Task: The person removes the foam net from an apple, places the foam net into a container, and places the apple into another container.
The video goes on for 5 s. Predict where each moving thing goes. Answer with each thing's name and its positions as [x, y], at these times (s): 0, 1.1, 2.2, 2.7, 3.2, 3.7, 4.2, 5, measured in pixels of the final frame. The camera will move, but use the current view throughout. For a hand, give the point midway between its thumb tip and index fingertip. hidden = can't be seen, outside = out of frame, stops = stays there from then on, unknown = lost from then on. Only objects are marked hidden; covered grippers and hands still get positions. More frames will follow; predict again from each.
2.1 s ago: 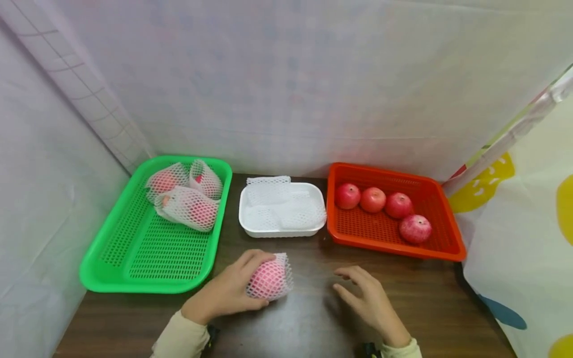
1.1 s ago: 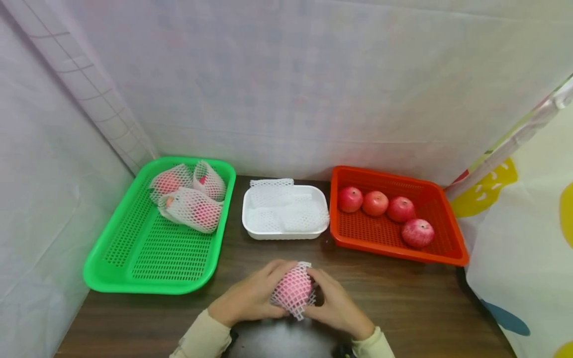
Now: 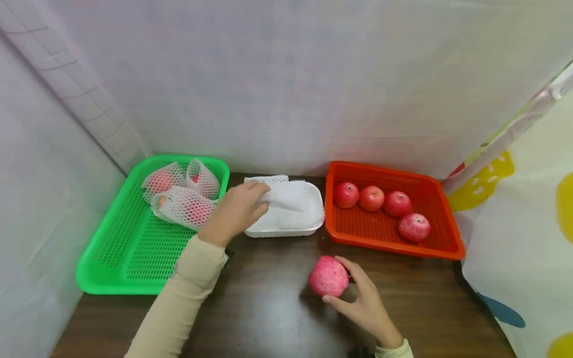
pink mottled apple: [329, 277] [354, 247] [345, 220] stops
red apple with stem: [199, 213] [199, 213] [199, 213] [199, 213] [199, 213] [201, 214] [200, 214] [236, 264]
white foam net: [192, 209] [192, 209] [192, 209] [192, 209] [192, 209] [199, 213] [199, 214] [231, 267]
left hand: [266, 198] [240, 283] [229, 293] [247, 288] [214, 215] [205, 215] [204, 215] [235, 263]
right hand: [328, 276] [353, 246] [345, 214] [322, 274] [319, 277] [321, 281] [320, 281] [315, 285]

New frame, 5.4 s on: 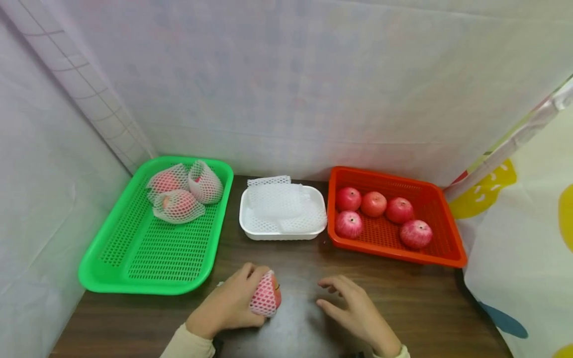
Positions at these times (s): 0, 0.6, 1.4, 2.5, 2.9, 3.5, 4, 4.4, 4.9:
red apple with stem: [264, 293] [274, 296] [293, 292] [310, 297] [310, 298] [318, 291] [373, 234] [378, 228] [377, 233]
white foam net: [261, 294] [271, 296] [279, 294] [294, 208] [288, 210] [277, 219] stops
left hand: [264, 291] [274, 293] [282, 290] [294, 209] [292, 216] [265, 267] [262, 299] [258, 305] [259, 306]
right hand: [316, 292] [297, 289] [291, 289] [310, 292] [310, 293] [318, 287] [369, 233] [375, 229] [375, 229]

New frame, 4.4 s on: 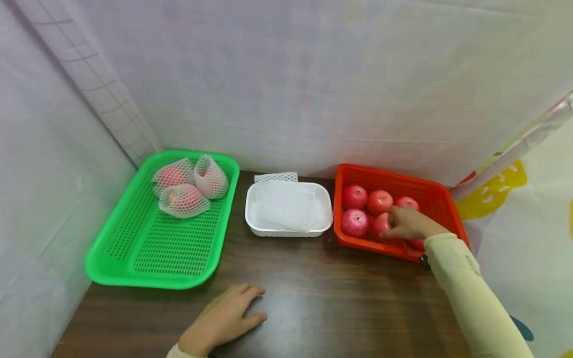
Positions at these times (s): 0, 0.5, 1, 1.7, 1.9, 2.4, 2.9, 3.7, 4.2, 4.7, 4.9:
red apple with green stem: [184, 199] [184, 199] [184, 199] [184, 201] [188, 201] [188, 203] [177, 201] [275, 300] [283, 296] [294, 294] [300, 291]
white foam net: [184, 201] [184, 201] [184, 201] [193, 203] [196, 203] [195, 205] [184, 202] [280, 301] [284, 297] [287, 296] [289, 291]
left hand: [263, 301] [264, 303] [269, 303] [198, 196] [194, 198] [190, 202] [178, 204] [274, 298] [282, 297] [286, 293] [282, 290]
right hand: [381, 228] [382, 228] [340, 278] [284, 286] [273, 269] [275, 251] [281, 264] [305, 291] [294, 292] [294, 291] [300, 287]

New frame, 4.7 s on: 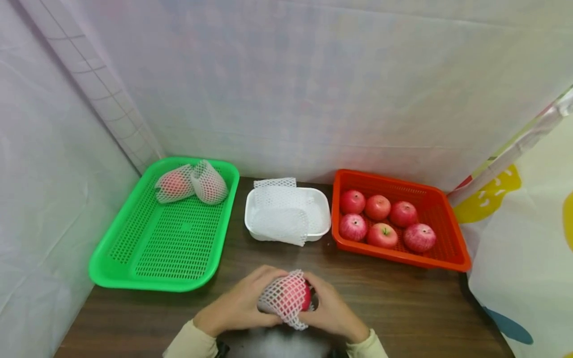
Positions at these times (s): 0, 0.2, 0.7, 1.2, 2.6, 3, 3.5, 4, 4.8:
white foam net: [281, 225] [281, 225] [281, 225] [287, 243] hidden hidden hidden hidden hidden
red apple with green stem: [292, 295] [298, 292] [324, 279] [346, 279] [345, 281] [349, 280] [349, 278] [410, 227] [398, 225]
white foam net: [286, 297] [287, 293] [293, 267] [296, 237] [300, 207] [298, 208] [293, 206] stops
left hand: [284, 294] [280, 292] [274, 266] [273, 230] [299, 201] [288, 208] [255, 281] [249, 280] [238, 282]
right hand: [292, 293] [298, 289] [321, 277] [342, 276] [343, 278] [346, 277] [347, 276] [402, 227] [401, 221]

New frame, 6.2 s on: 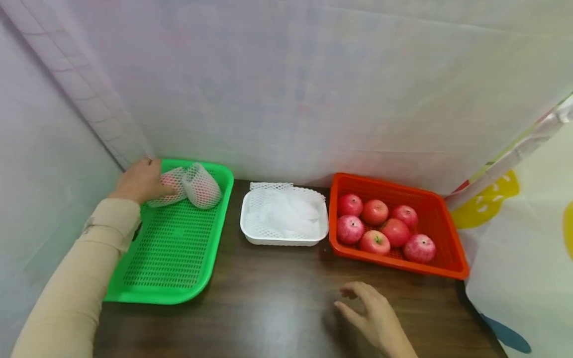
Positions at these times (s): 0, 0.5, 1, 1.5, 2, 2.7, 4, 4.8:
red-yellow apple: [166, 187] [168, 187] [156, 194] [234, 286] [263, 319] [284, 315] [333, 302] [326, 304]
white foam net: [169, 187] [175, 185] [167, 190] [246, 283] [272, 319] [290, 315] [282, 201] [278, 201]
left hand: [170, 178] [170, 187] [157, 200] [233, 281] [263, 316] [282, 312] [259, 202] [268, 217]
right hand: [335, 297] [327, 301] [331, 304] [328, 307] [327, 311] [295, 312] [330, 299] [323, 300]

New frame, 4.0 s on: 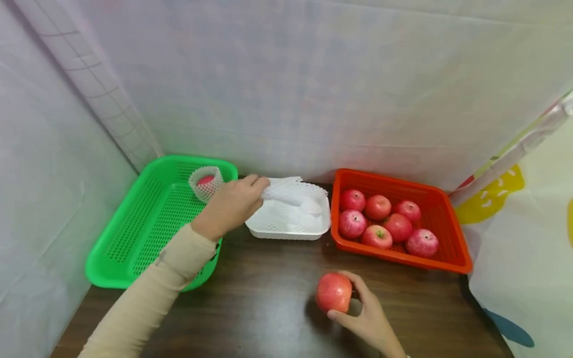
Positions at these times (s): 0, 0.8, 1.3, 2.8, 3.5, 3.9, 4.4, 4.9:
red-yellow apple: [334, 292] [327, 294] [330, 294] [377, 209] stops
left hand: [261, 193] [271, 212] [261, 229] [250, 299] [262, 299] [241, 240] [222, 187] [214, 191]
right hand: [331, 290] [324, 292] [327, 291] [373, 209] [345, 287] [338, 284] [337, 294] [331, 297]

